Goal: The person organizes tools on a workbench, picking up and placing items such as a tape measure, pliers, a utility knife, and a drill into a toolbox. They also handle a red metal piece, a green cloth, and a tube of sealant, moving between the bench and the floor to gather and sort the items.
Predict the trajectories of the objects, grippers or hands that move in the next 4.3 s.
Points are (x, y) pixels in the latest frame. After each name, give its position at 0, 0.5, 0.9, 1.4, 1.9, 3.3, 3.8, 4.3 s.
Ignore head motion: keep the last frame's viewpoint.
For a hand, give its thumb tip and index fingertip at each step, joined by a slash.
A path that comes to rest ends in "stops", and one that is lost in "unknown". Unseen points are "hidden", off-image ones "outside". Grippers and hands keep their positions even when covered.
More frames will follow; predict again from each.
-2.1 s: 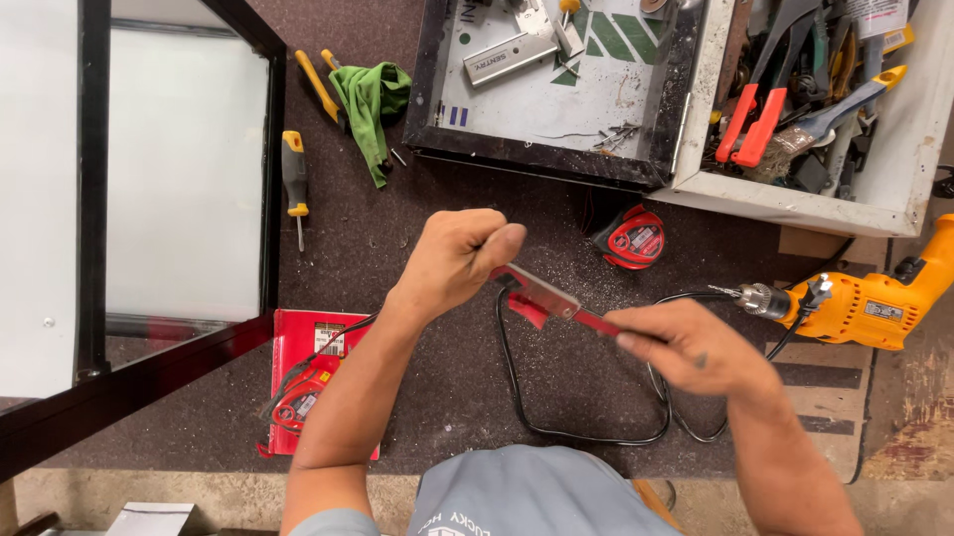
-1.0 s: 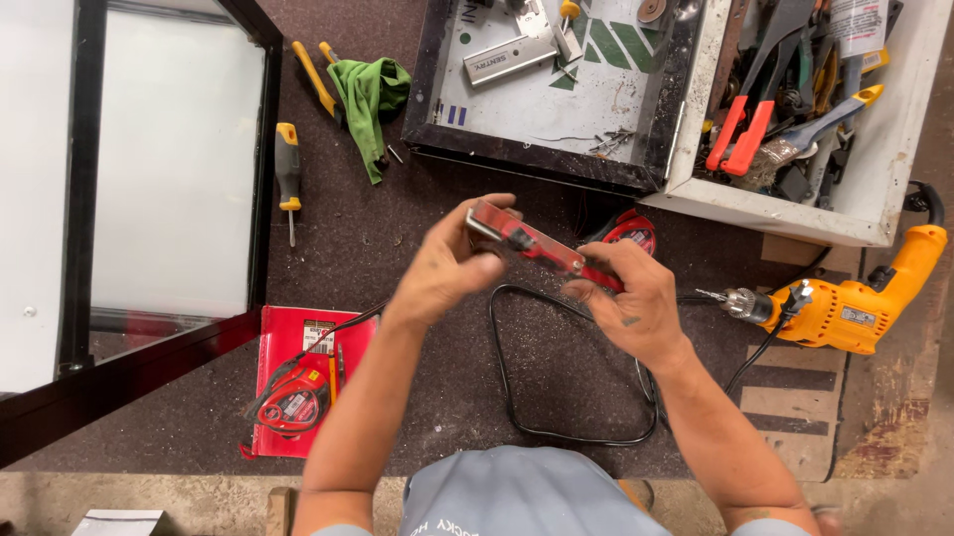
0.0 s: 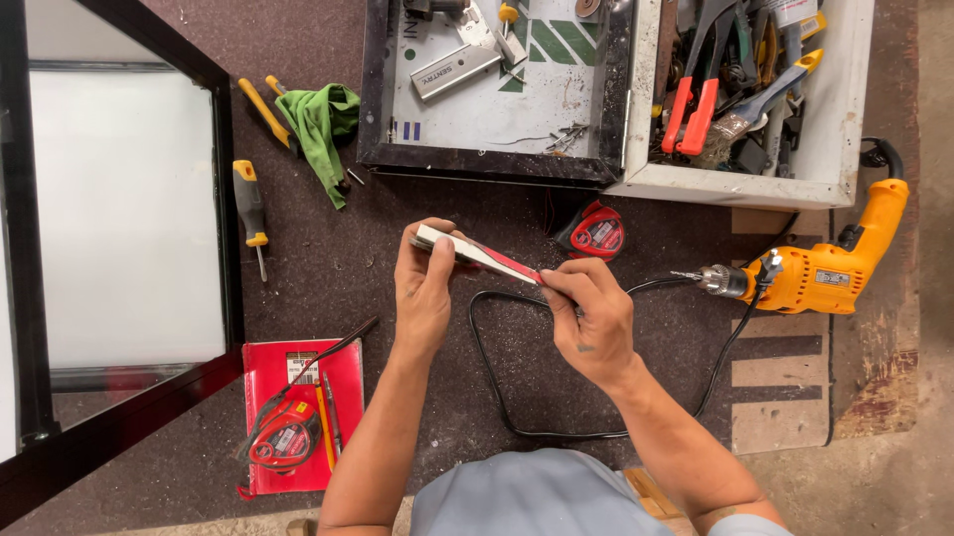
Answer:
red-bladed folding knife: (492, 259) (484, 284) (497, 298) (501, 328) (510, 346) (514, 277) (524, 261) (520, 253)
left hand: (446, 243)/(454, 232) (425, 255)/(451, 236) (455, 227)/(481, 221) (521, 259)/(540, 253) (534, 301)/(541, 303) (481, 293)/(510, 291) (507, 297)/(515, 276) (526, 305)/(510, 261)
right hand: (543, 284)/(547, 273) (531, 308)/(542, 298) (520, 333)/(534, 310) (483, 355)/(504, 301) (485, 364)/(521, 317) (512, 296)/(512, 268) (518, 288)/(522, 261) (525, 287)/(521, 263)

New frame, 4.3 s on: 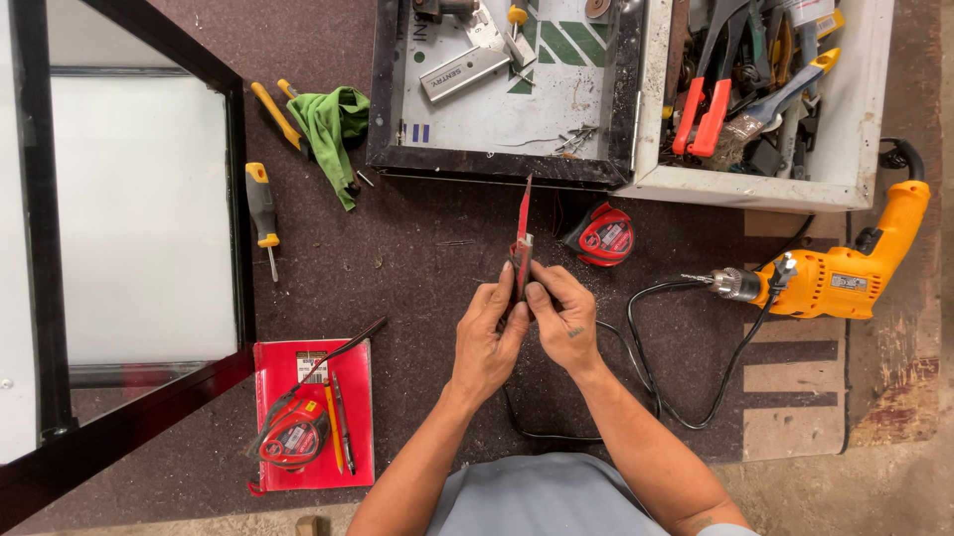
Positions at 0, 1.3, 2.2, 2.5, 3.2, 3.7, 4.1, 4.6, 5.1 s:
red-bladed folding knife: (522, 253) (548, 271) (633, 321) (649, 334) (704, 388) (661, 407) (616, 377) (606, 355) (598, 337)
left hand: (526, 305)/(512, 261) (530, 312)/(517, 272) (611, 367)/(603, 343) (635, 377)/(621, 350) (667, 435)/(674, 429) (614, 453)/(626, 453) (586, 380)/(575, 368) (589, 401)/(592, 362) (586, 379)/(589, 358)
right hand: (525, 287)/(522, 263) (542, 279)/(545, 277) (631, 338)/(630, 326) (655, 354)/(653, 339) (706, 399)/(697, 389) (660, 416)/(653, 400) (617, 397)/(616, 377) (598, 371)/(610, 359) (587, 357)/(589, 340)

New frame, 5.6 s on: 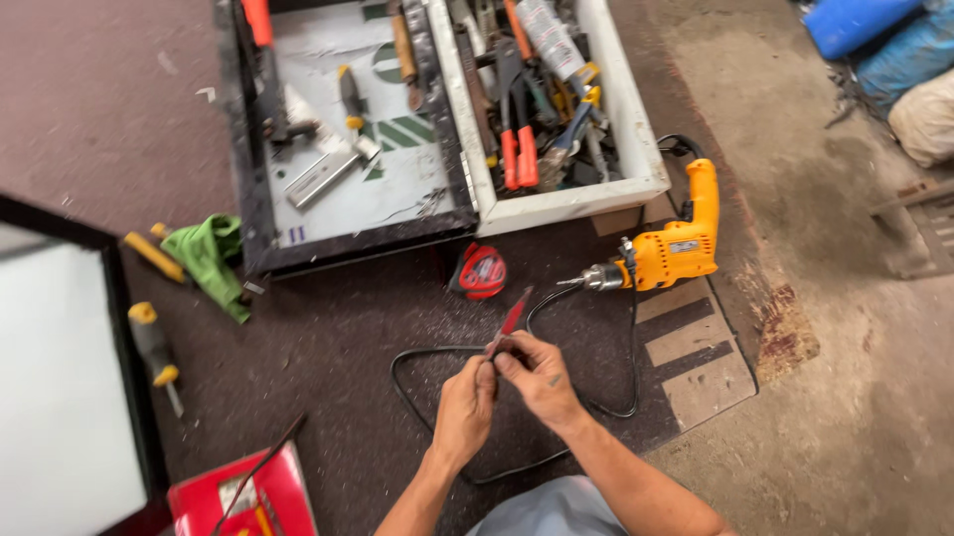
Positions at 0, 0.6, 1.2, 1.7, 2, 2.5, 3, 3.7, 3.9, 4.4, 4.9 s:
red-bladed folding knife: (501, 339) (638, 145) (596, 140) (596, 140) (596, 140) (596, 140) hidden hidden hidden hidden hidden
metal try square: (328, 161) (328, 161) (328, 161) (326, 174) (353, 174) (458, 151) (614, 150) (579, 178) stops
bunch of small rivets: (429, 203) (429, 203) (429, 203) (429, 203) (429, 203) (429, 203) (429, 203) (429, 203) (429, 203) (414, 207) (357, 203)
left hand: (489, 364)/(494, 370) (475, 366)/(466, 329) (324, 220)/(306, 195) (333, 199)/(316, 167) (356, 198)/(335, 168) (459, 204)/(449, 191) (597, 173)/(605, 160) (535, 192)/(531, 179) (397, 171)/(393, 156) (410, 208)/(413, 183) (357, 202)/(360, 197)
right hand: (498, 357)/(492, 351) (634, 146)/(644, 132) (623, 132)/(629, 123) (628, 131)/(632, 123) (628, 128)/(634, 123) (626, 113)/(629, 114) (660, 113)/(639, 121) (622, 125)/(625, 116) (631, 127)/(632, 119) (636, 131)/(639, 125) (547, 119)/(550, 112)

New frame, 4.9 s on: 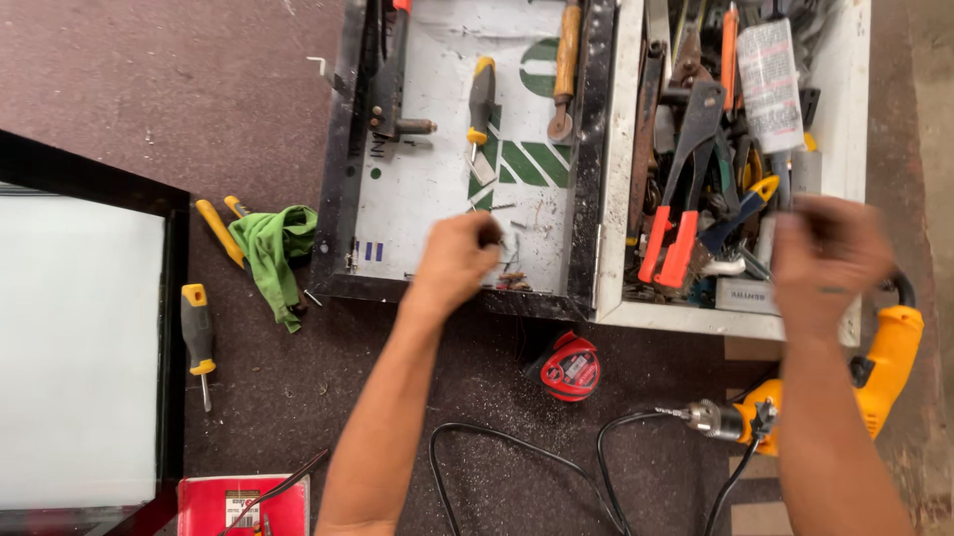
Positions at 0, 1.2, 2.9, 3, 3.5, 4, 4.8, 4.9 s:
bunch of small rivets: (492, 238) (439, 208) hidden hidden hidden (334, 250) (350, 252) (358, 267)
left hand: (494, 244)/(498, 237) (439, 221)/(440, 201) (309, 264)/(294, 263) (309, 268)/(294, 263) (292, 235)/(304, 228) (337, 256)/(353, 244) (354, 265)/(355, 250) (354, 273)/(356, 261)
right hand: (774, 226)/(786, 221) (499, 267)/(478, 258) unknown

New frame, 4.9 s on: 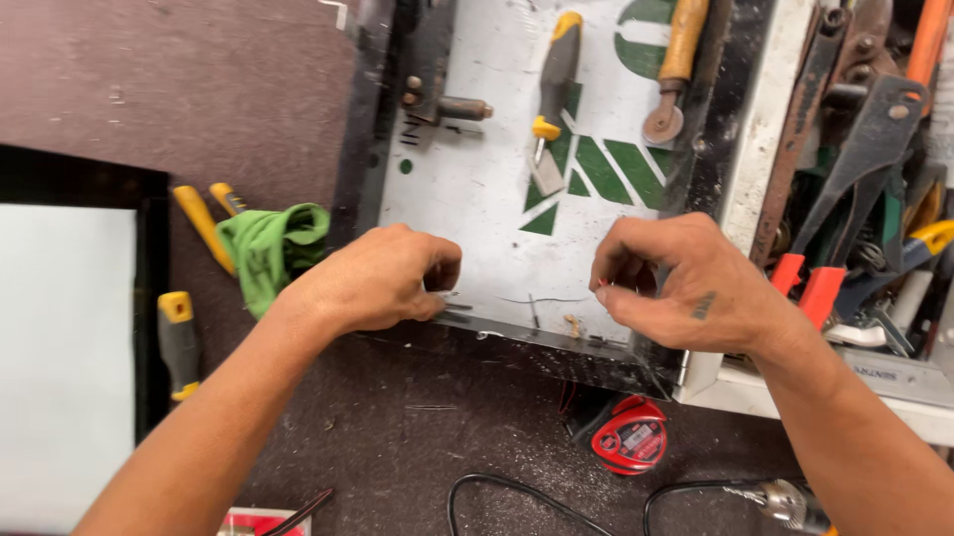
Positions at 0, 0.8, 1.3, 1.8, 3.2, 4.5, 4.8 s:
yellow and grey screwdriver: (558, 79) (558, 79) (558, 79) (558, 79) (558, 79) outside outside
wooden-handled spline roller: (680, 45) (680, 45) (680, 45) (680, 45) (680, 45) outside outside
bunch of small rivets: (444, 295) (448, 285) (546, 313) hidden hidden hidden hidden
left hand: (439, 303)/(439, 284) (447, 295)/(450, 285) (540, 314)/(556, 314) (516, 313)/(526, 304) (564, 142)/(564, 103) outside (888, 283)/(908, 265)
right hand: (600, 293)/(596, 276) (609, 317)/(607, 306) (687, 332)/(640, 320) (617, 356)/(612, 360) (759, 236)/(752, 203) outside (945, 323)/outside

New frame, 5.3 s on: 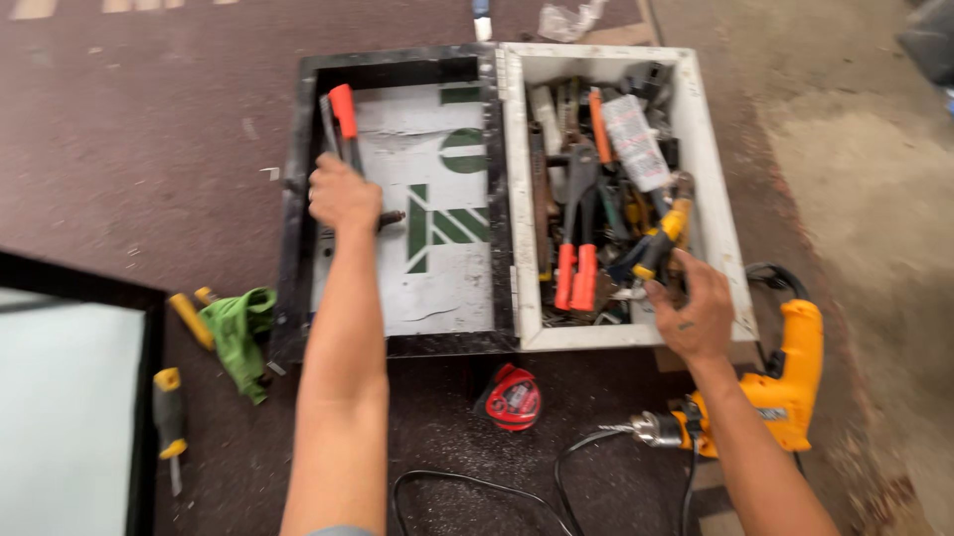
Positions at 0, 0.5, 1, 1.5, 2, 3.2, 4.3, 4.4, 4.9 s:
black rivet gun with orange grip: (347, 156) (574, 169) (709, 282) (715, 228) (669, 154) (637, 322) stops
white sealant tube: (635, 143) (635, 143) (635, 143) (635, 143) (635, 143) (481, 513) outside stops
red tape measure: (510, 399) (510, 399) (510, 399) (510, 399) (510, 399) (510, 399) (505, 457) (506, 459) (497, 485)
left hand: (367, 186)/(332, 166) (587, 199)/(575, 177) (601, 323)/(598, 294) (572, 326)/(566, 301) (571, 324)/(563, 299) outside outside outside outside
right hand: (645, 283)/(678, 253) (695, 275)/(698, 247) (697, 330)/(714, 279) (728, 240)/(724, 236) (623, 151)/(658, 130) outside/(495, 489) (528, 489)/(491, 426) (521, 492)/(497, 421) (508, 509)/(502, 442)

